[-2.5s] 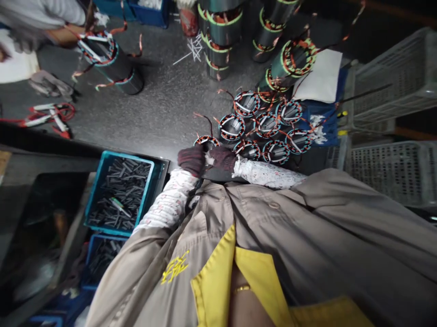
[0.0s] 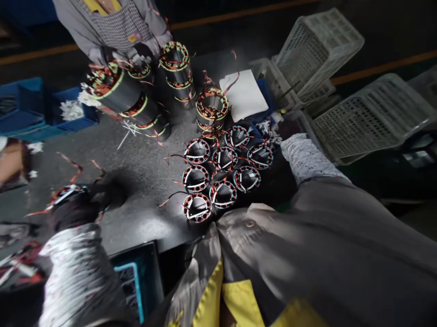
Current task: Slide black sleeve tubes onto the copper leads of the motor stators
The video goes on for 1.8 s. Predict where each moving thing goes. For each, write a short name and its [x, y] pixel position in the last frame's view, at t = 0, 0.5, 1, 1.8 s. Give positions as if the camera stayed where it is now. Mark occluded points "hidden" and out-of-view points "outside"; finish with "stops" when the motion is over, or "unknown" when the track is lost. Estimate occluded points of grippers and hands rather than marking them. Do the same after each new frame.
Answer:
motor stator with copper leads: hidden [135, 224] [157, 236] [156, 238]

